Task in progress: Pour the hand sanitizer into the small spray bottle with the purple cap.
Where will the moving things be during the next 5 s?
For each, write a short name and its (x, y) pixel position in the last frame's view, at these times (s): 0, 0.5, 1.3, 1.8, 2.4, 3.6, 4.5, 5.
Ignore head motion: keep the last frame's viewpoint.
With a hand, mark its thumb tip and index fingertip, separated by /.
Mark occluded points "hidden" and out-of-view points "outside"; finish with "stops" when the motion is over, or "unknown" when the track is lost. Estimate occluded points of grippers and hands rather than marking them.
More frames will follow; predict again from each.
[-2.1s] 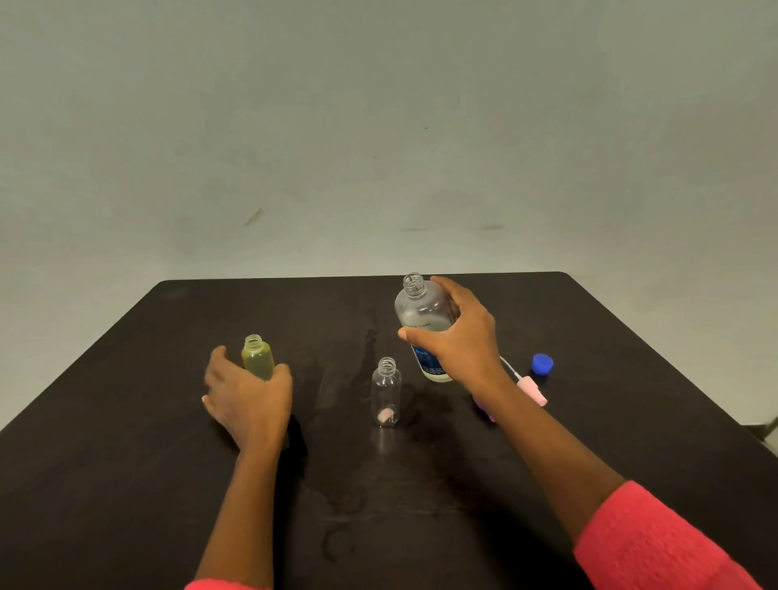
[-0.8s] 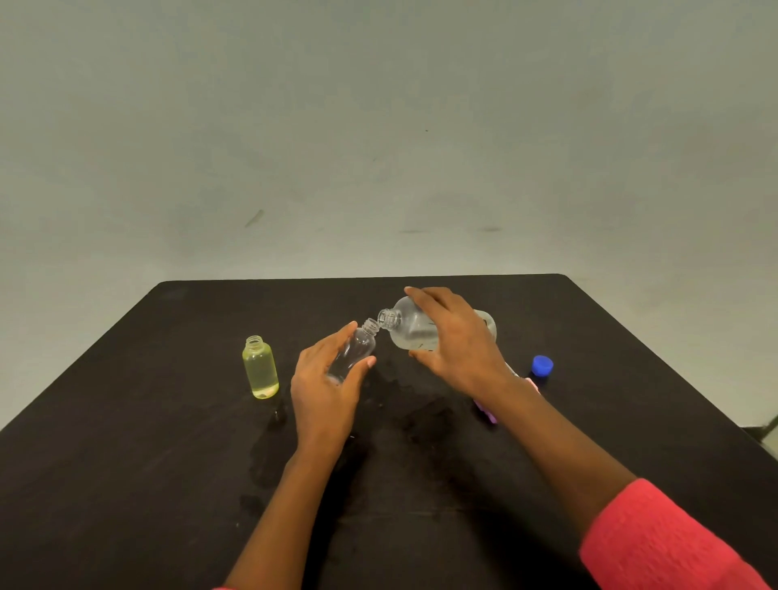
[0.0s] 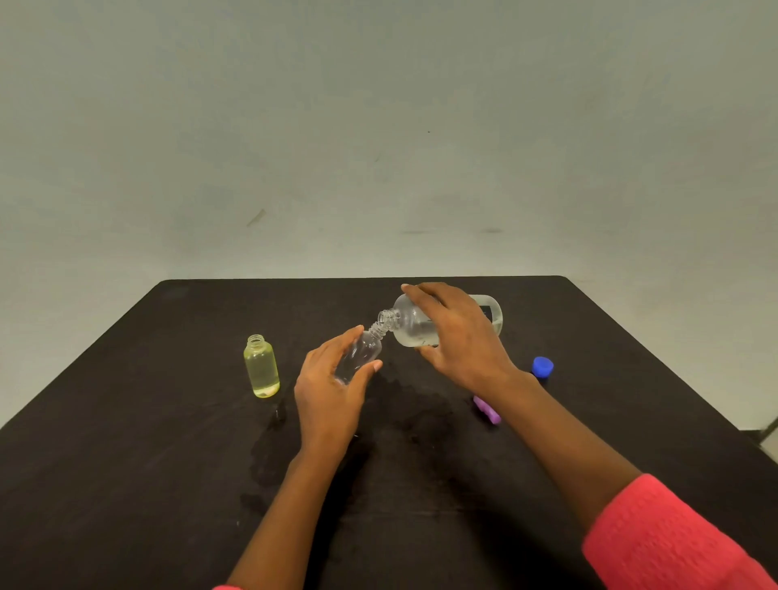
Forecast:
right hand: (422, 347)/(408, 288) (421, 345)/(404, 287) (420, 342)/(399, 285) stops

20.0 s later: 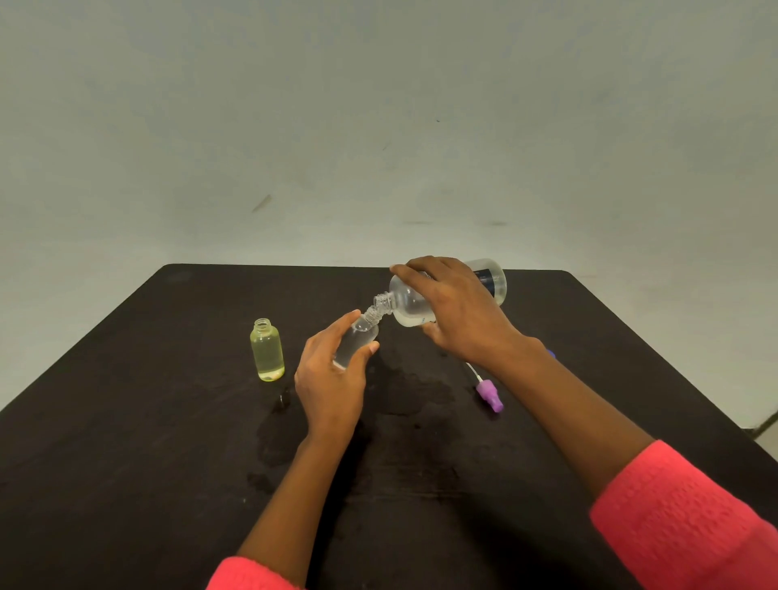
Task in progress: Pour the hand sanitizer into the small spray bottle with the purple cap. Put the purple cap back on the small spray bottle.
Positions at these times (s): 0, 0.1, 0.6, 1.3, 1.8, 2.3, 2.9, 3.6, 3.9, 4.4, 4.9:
large clear bottle with blue label: (445, 292) (445, 292) (443, 295) (433, 311) (437, 329) (435, 326) (449, 327) stops
small clear spray bottle: (356, 337) (356, 337) (356, 337) (355, 336) (334, 335) (325, 343) (326, 345) (326, 346) (325, 346) (338, 338) (345, 339)
purple spray cap with tube: (489, 393) (489, 393) (489, 393) (489, 393) (489, 393) (489, 393) (489, 393) (489, 393) (489, 387) (530, 321) (421, 299)
left hand: (374, 346)/(357, 311) (374, 346)/(357, 311) (373, 345)/(354, 309) (375, 341)/(352, 307) (351, 336)/(328, 312) (344, 343)/(319, 325) (345, 345)/(318, 329) (345, 345)/(317, 328) (345, 346)/(316, 329) (357, 339)/(330, 319) (366, 345)/(347, 318)
right hand: (429, 324)/(400, 270) (429, 323)/(399, 271) (423, 326)/(398, 270) (403, 335)/(401, 271) (403, 335)/(439, 287) (403, 338)/(438, 290) (412, 339)/(469, 289) (486, 357)/(492, 344) (468, 393)/(483, 353) (511, 322)/(543, 300) (412, 309)/(405, 287)

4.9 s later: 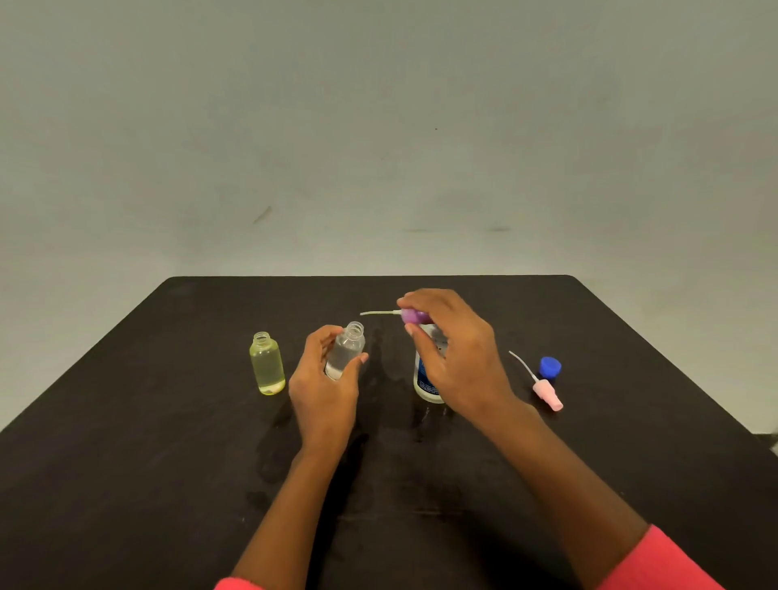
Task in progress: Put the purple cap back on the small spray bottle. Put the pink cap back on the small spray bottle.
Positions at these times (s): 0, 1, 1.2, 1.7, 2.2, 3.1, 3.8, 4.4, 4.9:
small clear spray bottle: (344, 352) (365, 363) (368, 363) (362, 359) (365, 361) (365, 363) (338, 366) stops
purple spray cap with tube: (415, 316) (386, 340) (390, 338) (386, 334) (385, 339) (389, 338) (338, 334) stops
left hand: (366, 358)/(346, 331) (387, 370)/(370, 333) (387, 372)/(374, 336) (386, 365)/(367, 332) (387, 367)/(369, 332) (384, 372)/(372, 334) (356, 362)/(330, 345) (339, 350)/(319, 330) (293, 351)/(237, 339)
right hand: (410, 321)/(403, 299) (378, 351)/(369, 327) (366, 336)/(403, 342) (379, 337)/(374, 328) (388, 349)/(367, 322) (376, 338)/(377, 319) (490, 338)/(502, 317) (533, 400)/(541, 383) (527, 392)/(536, 373)

